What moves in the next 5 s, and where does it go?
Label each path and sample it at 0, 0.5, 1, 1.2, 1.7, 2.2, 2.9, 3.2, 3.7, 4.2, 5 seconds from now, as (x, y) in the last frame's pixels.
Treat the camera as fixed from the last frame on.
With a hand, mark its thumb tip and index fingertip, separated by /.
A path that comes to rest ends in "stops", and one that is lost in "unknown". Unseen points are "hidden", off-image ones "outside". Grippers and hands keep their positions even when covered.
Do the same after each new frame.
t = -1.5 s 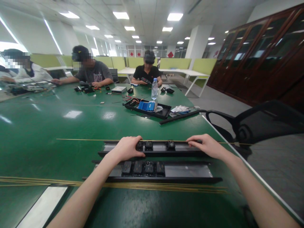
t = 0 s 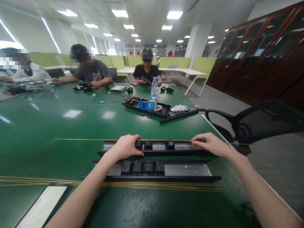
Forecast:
right hand: (192, 142)/(192, 145) (194, 142)/(194, 145) (195, 141)/(196, 145) (197, 141)/(197, 145) (200, 141)/(199, 144) (206, 142)/(205, 143) (213, 142)/(212, 143) (214, 142)/(213, 142) (215, 142)/(215, 142) (215, 140)/(214, 141) (203, 136)/(200, 136)

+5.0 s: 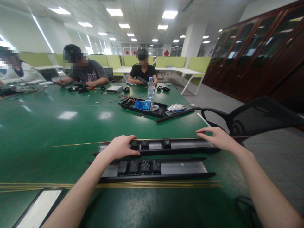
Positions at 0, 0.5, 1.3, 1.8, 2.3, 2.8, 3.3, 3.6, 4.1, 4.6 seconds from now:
right hand: (198, 134)/(196, 134) (177, 141)/(168, 135) (175, 141)/(166, 139) (176, 142)/(167, 139) (175, 141)/(166, 138) (176, 140)/(168, 139) (175, 140)/(171, 140) (175, 140)/(172, 140) (177, 140)/(174, 140) (182, 138)/(179, 140)

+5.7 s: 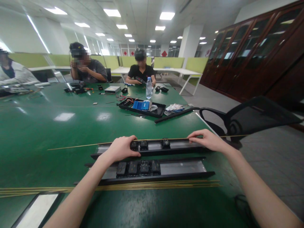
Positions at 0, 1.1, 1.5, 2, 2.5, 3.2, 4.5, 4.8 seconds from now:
right hand: (190, 139)/(189, 141) (195, 139)/(194, 140) (196, 139)/(196, 140) (196, 139)/(195, 140) (199, 139)/(198, 140) (203, 138)/(201, 139) (215, 137)/(214, 137) (209, 135)/(208, 135)

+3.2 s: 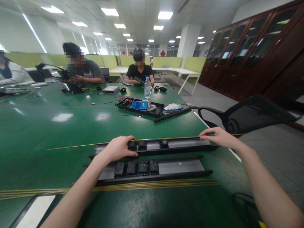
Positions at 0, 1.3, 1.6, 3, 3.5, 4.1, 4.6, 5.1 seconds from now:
left hand: (137, 154)/(135, 140) (137, 154)/(135, 140) (137, 154)/(136, 140) (127, 155)/(129, 142) (135, 150)/(134, 134) (136, 149)/(134, 136) (136, 149)/(134, 139) (136, 149)/(133, 140)
right hand: (200, 137)/(199, 138) (213, 135)/(212, 136) (207, 134)/(206, 134) (191, 137)/(190, 138) (191, 137)/(189, 138) (187, 137)/(187, 140) stops

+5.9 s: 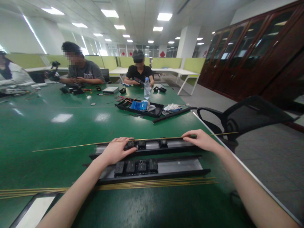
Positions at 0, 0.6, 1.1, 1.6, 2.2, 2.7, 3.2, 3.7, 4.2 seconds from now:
right hand: (184, 138)/(182, 139) (184, 139)/(181, 138) (181, 138)/(176, 135) (170, 139)/(163, 139) (169, 139)/(165, 139) (169, 139)/(165, 139) (170, 139)/(167, 139) (174, 139)/(168, 138) (178, 138)/(174, 138)

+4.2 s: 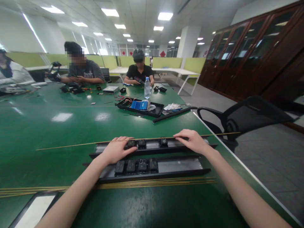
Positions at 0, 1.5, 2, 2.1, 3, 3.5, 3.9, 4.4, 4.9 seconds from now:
right hand: (178, 138)/(174, 138) (190, 137)/(187, 137) (195, 137)/(192, 137) (196, 137)/(193, 137) (202, 137)/(200, 136) (204, 136)/(203, 136) (202, 134)/(201, 134) (196, 134)/(194, 134) (193, 135)/(191, 135)

